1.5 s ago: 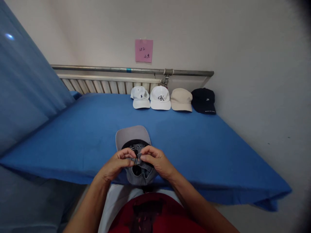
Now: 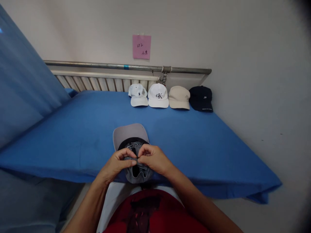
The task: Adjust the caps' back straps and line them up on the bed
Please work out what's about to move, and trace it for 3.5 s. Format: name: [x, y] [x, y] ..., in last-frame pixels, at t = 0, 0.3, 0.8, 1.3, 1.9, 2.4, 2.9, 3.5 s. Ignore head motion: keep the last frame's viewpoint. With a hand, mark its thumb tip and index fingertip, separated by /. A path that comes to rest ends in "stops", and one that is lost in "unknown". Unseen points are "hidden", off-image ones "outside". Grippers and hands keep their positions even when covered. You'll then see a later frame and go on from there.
left hand: [136, 162]/[134, 157] [135, 163]/[134, 158] [134, 160]/[132, 156] [134, 159]/[132, 157] [133, 158]/[130, 162] [125, 159]/[123, 162] [131, 162]/[131, 161] [134, 164]/[137, 162]
right hand: [139, 160]/[140, 158] [139, 159]/[139, 156] [137, 163]/[135, 160] [139, 161]/[135, 158] [138, 162]/[134, 162] [138, 163]/[135, 160] [142, 162]/[135, 154] [143, 159]/[135, 155]

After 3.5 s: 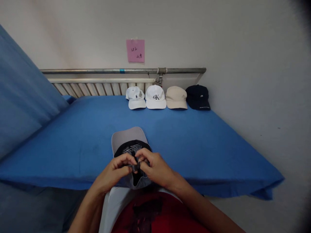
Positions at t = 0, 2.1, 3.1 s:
gray "Always" baseball cap: [131, 155] [141, 146] [145, 124]
left hand: [133, 168]/[136, 166] [130, 128]/[136, 133] [136, 117]/[141, 114]
right hand: [143, 162]/[134, 159] [155, 136]/[155, 135] [155, 113]/[155, 114]

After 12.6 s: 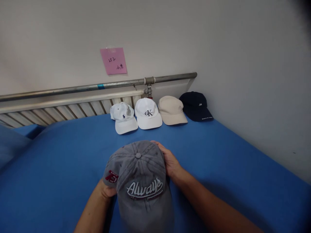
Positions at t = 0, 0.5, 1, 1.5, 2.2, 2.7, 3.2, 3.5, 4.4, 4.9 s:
gray "Always" baseball cap: [141, 186] [144, 181] [144, 180] [142, 180] [140, 178] [139, 176] stops
left hand: [124, 165]/[124, 162] [119, 156]/[123, 152] [121, 153]/[126, 151] [119, 153]/[123, 150] [119, 154]/[121, 153] [117, 155]/[120, 152] [117, 155]/[122, 151] [117, 155]/[122, 152] [116, 156]/[118, 156] [112, 166]/[110, 161]
right hand: [153, 146]/[153, 143] [158, 141]/[158, 140] [158, 142]/[157, 140] [157, 144]/[157, 140] [155, 141]/[153, 141] [155, 143]/[154, 141] [155, 144]/[153, 142] [154, 146]/[154, 142] [155, 145]/[154, 144] [159, 148]/[157, 146]

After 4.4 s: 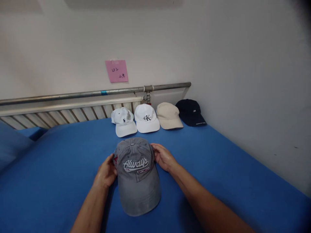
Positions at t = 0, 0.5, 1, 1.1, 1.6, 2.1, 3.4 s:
gray "Always" baseball cap: [137, 173] [137, 173] [139, 173] [139, 173] [136, 170] [84, 173] [102, 128]
left hand: [116, 156]/[117, 156] [112, 165]/[111, 160] [121, 224]/[121, 215] [125, 222]/[127, 214] [126, 196]/[123, 193] [52, 206]/[60, 187] [97, 143]/[97, 141]
right hand: [152, 146]/[151, 145] [155, 149]/[154, 147] [158, 149]/[157, 146] [158, 150]/[157, 147] [159, 148]/[157, 146] [145, 150]/[142, 147] [141, 153]/[137, 153]

